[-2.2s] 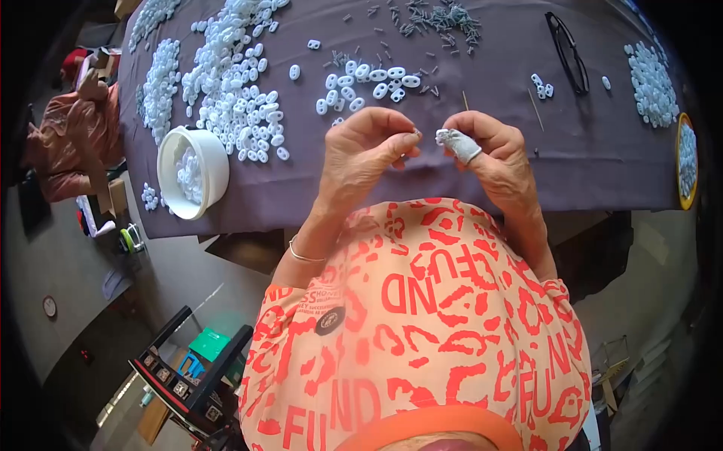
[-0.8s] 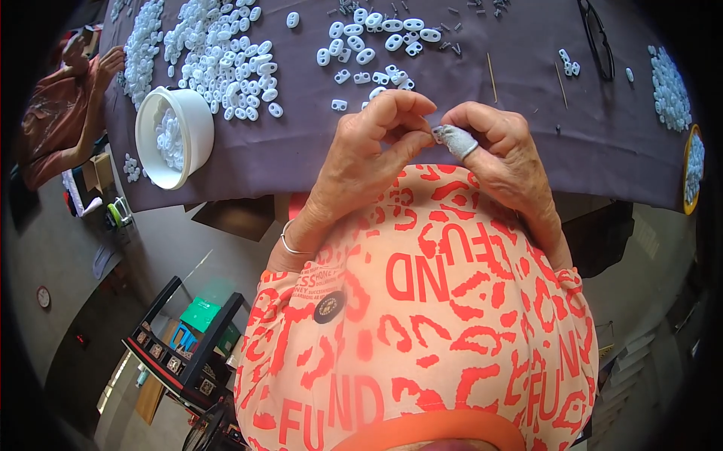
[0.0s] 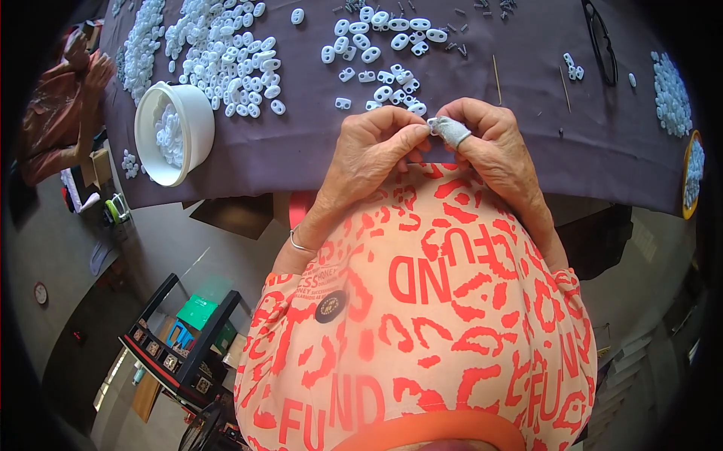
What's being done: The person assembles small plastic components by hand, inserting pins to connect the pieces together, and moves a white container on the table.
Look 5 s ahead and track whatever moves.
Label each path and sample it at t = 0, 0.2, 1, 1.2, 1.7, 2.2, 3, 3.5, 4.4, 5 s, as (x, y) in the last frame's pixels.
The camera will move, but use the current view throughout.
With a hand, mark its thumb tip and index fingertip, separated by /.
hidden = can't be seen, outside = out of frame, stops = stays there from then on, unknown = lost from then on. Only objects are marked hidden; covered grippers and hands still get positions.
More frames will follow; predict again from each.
white two-hole plastic insert: (434, 124) (432, 120) (437, 117) (438, 117) (443, 117) (451, 103) (447, 103) (445, 102) (434, 118) (433, 120)
white oval plastic shell: (371, 54) (371, 54) (371, 54) (371, 54) (371, 54) (371, 54) (388, 73) (391, 118) (404, 125) (412, 129)
small metal spring pin: hidden hidden (428, 119) (430, 117) (435, 112) (440, 107) (437, 106) (434, 105) (424, 122) (423, 125)
left hand: (421, 129)/(424, 130) (421, 126)/(425, 125) (410, 114)/(423, 123) (420, 116)/(430, 126) (435, 121)/(437, 127) (369, 85)/(358, 81) (393, 77)/(386, 72) (389, 119)/(387, 112) unknown
right hand: (442, 125)/(437, 125) (442, 125)/(435, 123) (446, 121)/(439, 124) (447, 117)/(443, 122) (448, 122)/(445, 125) (456, 106)/(454, 112) unknown

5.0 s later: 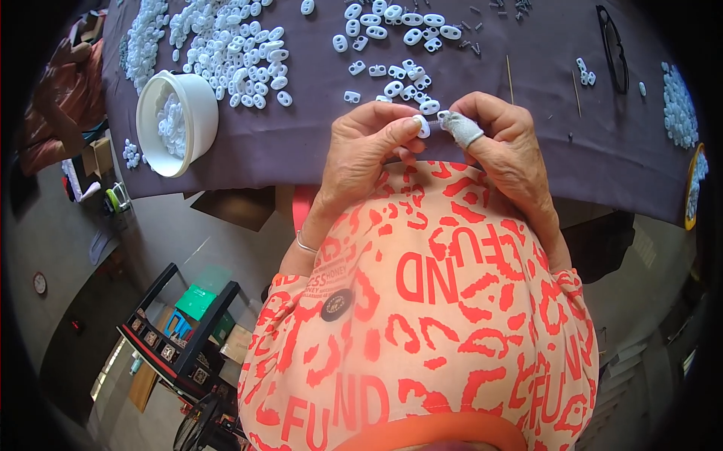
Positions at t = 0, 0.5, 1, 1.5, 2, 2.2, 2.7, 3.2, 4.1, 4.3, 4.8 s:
white two-hole plastic insert: (444, 117) (439, 121) (435, 126) (437, 128) (438, 129) (438, 126) (431, 112) (437, 121) (439, 135) (436, 136) (433, 136)
white oval plastic shell: (423, 126) (423, 128) (425, 131) (430, 131) (433, 131) (433, 128) (427, 111) (434, 120) (436, 133) stops
left hand: (410, 120)/(416, 114) (413, 123)/(417, 116) (416, 129)/(419, 122) (423, 130)/(423, 123) (425, 129)/(426, 124) (427, 127)/(425, 122) (412, 111)/(413, 108) (417, 113)/(421, 111) (424, 130)/(429, 133) stops
right hand: (450, 121)/(448, 120) (447, 124)/(447, 125) (445, 127)/(443, 131) (448, 129)/(445, 133) (447, 130)/(443, 136) (445, 125)/(440, 132) (437, 133)/(438, 109) (436, 137)/(445, 111) (431, 149)/(448, 127) (432, 151)/(445, 132) (439, 152)/(446, 142)

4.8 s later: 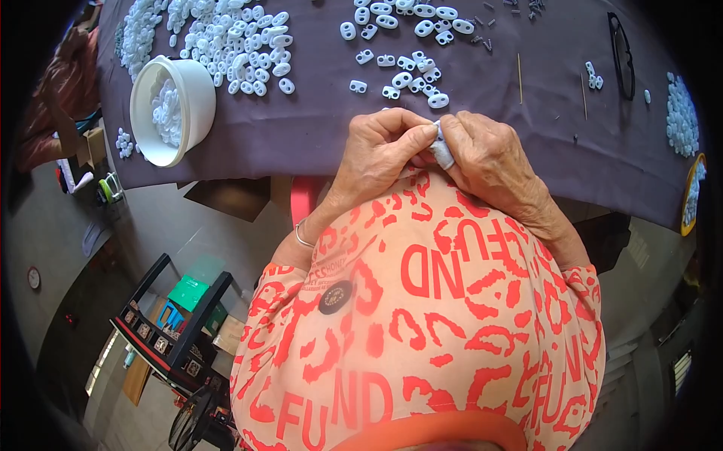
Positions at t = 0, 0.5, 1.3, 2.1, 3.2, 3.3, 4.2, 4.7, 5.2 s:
white two-hole plastic insert: (439, 130) (336, 101) (177, 93) hidden hidden hidden hidden hidden hidden
white oval plastic shell: (438, 130) (335, 102) (176, 93) hidden hidden hidden hidden hidden hidden
left hand: (430, 128)/(436, 132) (433, 134)/(438, 137) (174, 97)/(174, 95) (364, 79)/(358, 68) (398, 81)/(395, 75) (392, 80)/(386, 74) (356, 82)/(350, 72) (450, 88)/(454, 71) (405, 92)/(402, 82)
right hand: (444, 146)/(452, 137) (440, 153)/(447, 140) (442, 96)/(442, 80) (466, 99)/(462, 87) (487, 55)/(484, 43) (487, 66)/(484, 55) (495, 86)/(493, 74) (493, 97)/(492, 85) (470, 94)/(468, 79)

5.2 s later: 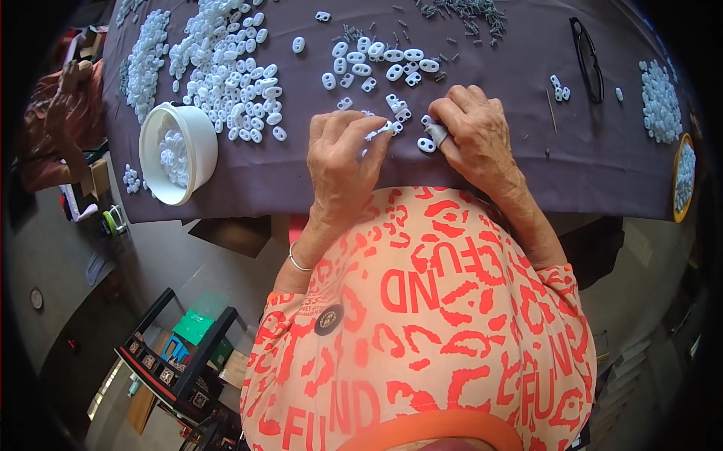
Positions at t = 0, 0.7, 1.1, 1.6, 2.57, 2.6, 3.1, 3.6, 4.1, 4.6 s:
white two-hole plastic insert: (428, 122) (471, 116) (491, 125) (492, 124) (425, 154) (425, 154) (425, 151) (424, 149) (420, 146) (417, 145)
small metal spring pin: hidden (448, 119) (448, 119) (441, 113) (427, 139) (427, 140) (420, 154) hidden hidden hidden
left hand: (381, 134)/(378, 125) (423, 133)/(423, 122) (431, 122)/(431, 111) (433, 122)/(430, 114) (412, 159)/(411, 154) (412, 159)/(410, 153) (410, 158)/(409, 154) (409, 157)/(404, 152) (407, 153)/(403, 150) (405, 153)/(402, 151)
right hand: (442, 127)/(438, 114) (472, 121)/(468, 110) (494, 123)/(488, 116) (497, 124)/(485, 115) (436, 155)/(430, 143) (436, 155)/(429, 144) (435, 156)/(429, 142) (431, 153)/(427, 142) (430, 144)/(424, 136) (423, 145)/(417, 143)

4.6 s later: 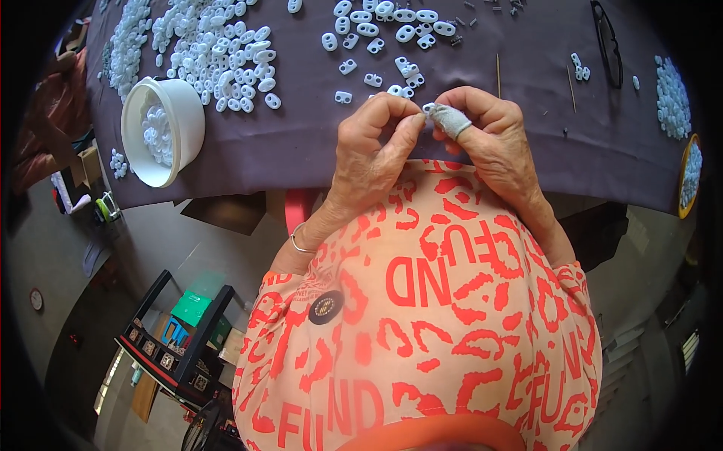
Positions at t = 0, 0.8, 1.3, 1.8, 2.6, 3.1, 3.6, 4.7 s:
white two-hole plastic insert: (433, 113) (436, 106) (442, 99) (440, 103) (480, 93) (479, 99) (464, 109) (456, 111)
white oval plastic shell: (429, 108) (429, 108) (429, 108) (429, 108) (429, 108) (422, 102) (423, 124) (417, 119)
small metal spring pin: hidden (431, 110) hidden hidden (467, 96) (466, 103) (451, 114) (444, 116)
left hand: (417, 120)/(414, 118) (423, 114)/(425, 113) (424, 121)/(420, 100) (429, 112)/(429, 110) (428, 115)/(421, 101) (419, 102)/(419, 98) (412, 121)/(417, 113) (406, 115)/(412, 103)
right hand: (438, 113)/(431, 111) (444, 111)/(437, 107) (452, 102)/(443, 101) (450, 109)/(441, 104) (489, 96)/(481, 93) (488, 104)/(478, 101) (473, 111)/(464, 110) (464, 113)/(457, 111)

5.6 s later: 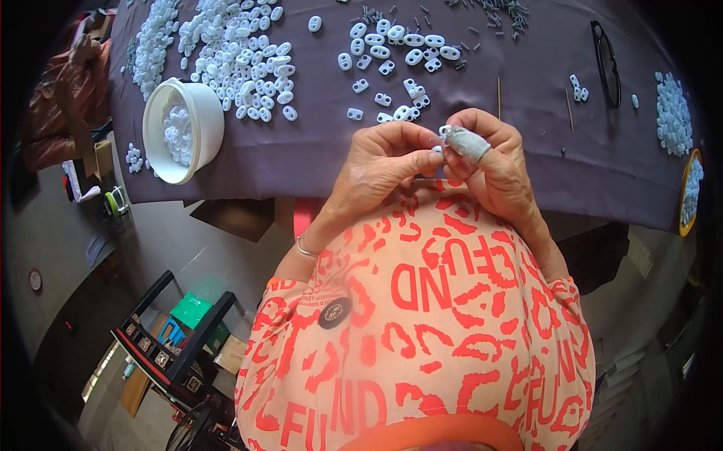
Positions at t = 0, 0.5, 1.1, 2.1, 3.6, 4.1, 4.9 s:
white two-hole plastic insert: (445, 132) (455, 130) (444, 133) (437, 137) (431, 128) (427, 123) (432, 126)
white oval plastic shell: (436, 151) (422, 135) (424, 139) (428, 141) (424, 129) stops
left hand: (434, 155)/(435, 147) (407, 129)/(415, 125) (412, 135)/(418, 132) (419, 137)/(423, 135) (420, 130)/(420, 129) (407, 122)/(410, 118) (416, 130)/(418, 126)
right hand: (458, 135)/(448, 132) (461, 136)/(459, 134) (452, 140)/(450, 138) (447, 140)/(444, 139) (441, 133)/(436, 135) (435, 132)/(430, 121) (445, 135)/(439, 133)

